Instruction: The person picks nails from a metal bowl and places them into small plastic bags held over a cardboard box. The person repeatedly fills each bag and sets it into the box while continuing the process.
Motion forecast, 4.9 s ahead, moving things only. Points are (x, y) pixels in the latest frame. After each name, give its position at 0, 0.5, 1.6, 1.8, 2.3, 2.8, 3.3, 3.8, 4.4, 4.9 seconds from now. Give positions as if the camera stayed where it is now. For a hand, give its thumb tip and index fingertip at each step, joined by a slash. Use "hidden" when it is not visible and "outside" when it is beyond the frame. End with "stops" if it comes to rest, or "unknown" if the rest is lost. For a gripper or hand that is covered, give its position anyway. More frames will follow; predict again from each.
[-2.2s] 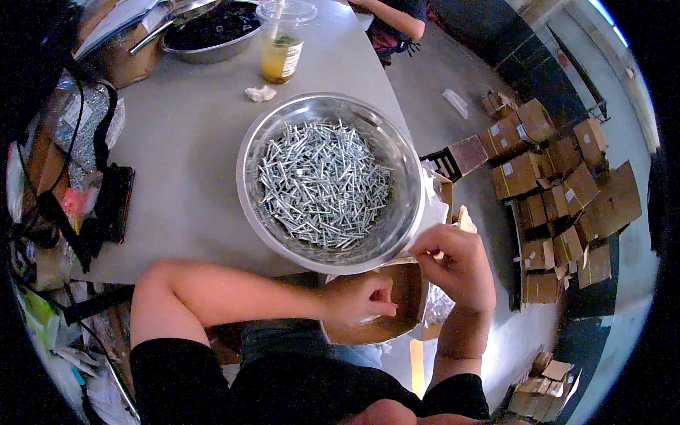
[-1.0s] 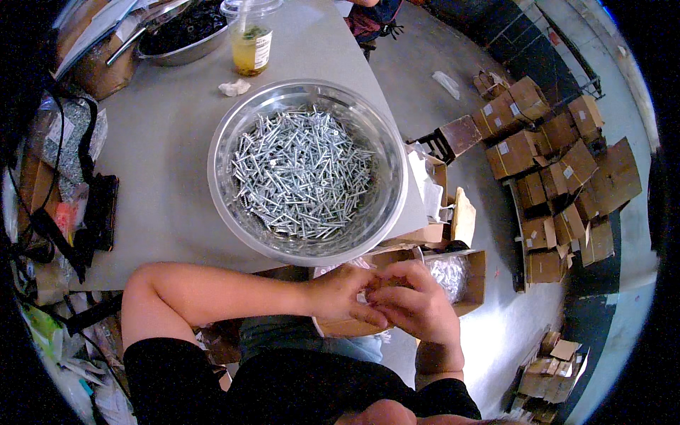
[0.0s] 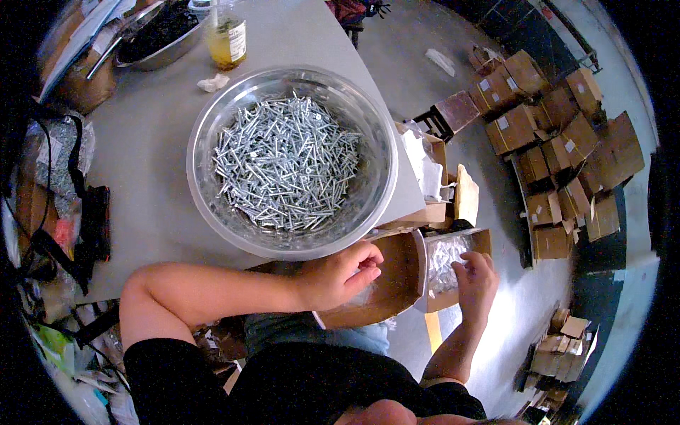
small clear plastic bag: hidden hidden (363, 300) (366, 301) (369, 294) (368, 292) (363, 286) (364, 290) (358, 295) (362, 296)
silver nail: hidden hidden hidden hidden (325, 229) (357, 243) (394, 268) (366, 288) (358, 294) (362, 294)
left hand: (376, 273)/(376, 263) (370, 281)/(373, 268) (372, 295)/(371, 290) (374, 299)/(369, 294) (383, 294)/(376, 287) (385, 293)/(379, 287) (383, 299)/(371, 289) (376, 312)/(370, 291) (378, 320)/(373, 294) (380, 327)/(376, 301)
right hand: (452, 268)/(458, 262) (349, 294)/(356, 282) (380, 230)/(382, 215) (325, 220)/(319, 209) (346, 250)/(329, 227) (359, 233)/(352, 220) (396, 275)/(395, 259) (379, 297)/(371, 282) (370, 306)/(368, 291) (374, 313)/(371, 296)

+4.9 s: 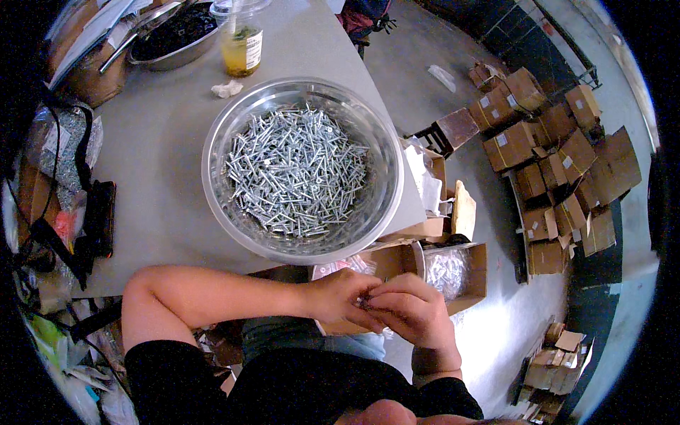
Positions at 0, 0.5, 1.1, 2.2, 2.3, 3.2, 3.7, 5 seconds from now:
small clear plastic bag: (363, 303) (380, 294) (371, 295) hidden hidden hidden hidden hidden
small clear plastic bag: hidden hidden hidden hidden hidden (364, 287) (366, 304) (367, 295)
left hand: (380, 334)/(376, 308) (378, 291)/(376, 282) (371, 288)/(370, 284) (346, 306)/(351, 289) (354, 302)/(358, 284) (360, 299)/(362, 292) (371, 309)/(359, 300) (383, 311)/(378, 288)
right hand: (375, 319)/(373, 303) (388, 291)/(393, 286) (376, 294)/(381, 288) (371, 283)/(368, 276) (372, 293)/(370, 287) (375, 285)/(376, 273) (371, 222)/(368, 211) (379, 297)/(383, 283)

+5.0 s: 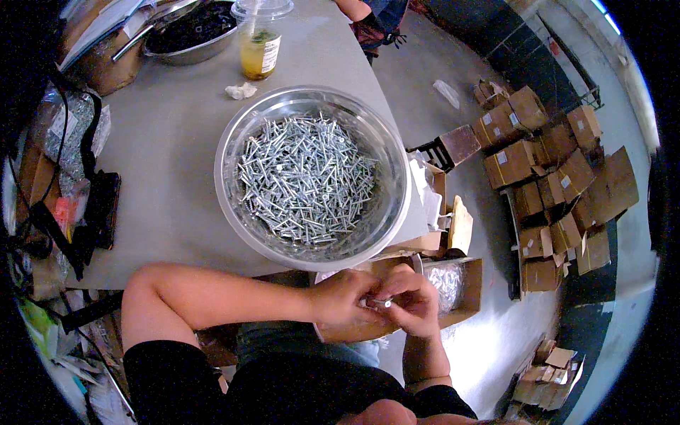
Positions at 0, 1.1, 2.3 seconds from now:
small clear plastic bag: (368, 304) (393, 296) hidden
left hand: (382, 319)/(379, 298) (375, 294)/(372, 289) (375, 303)/(374, 292)
right hand: (381, 306)/(386, 292) (406, 297)/(410, 293) (382, 296)/(388, 283)

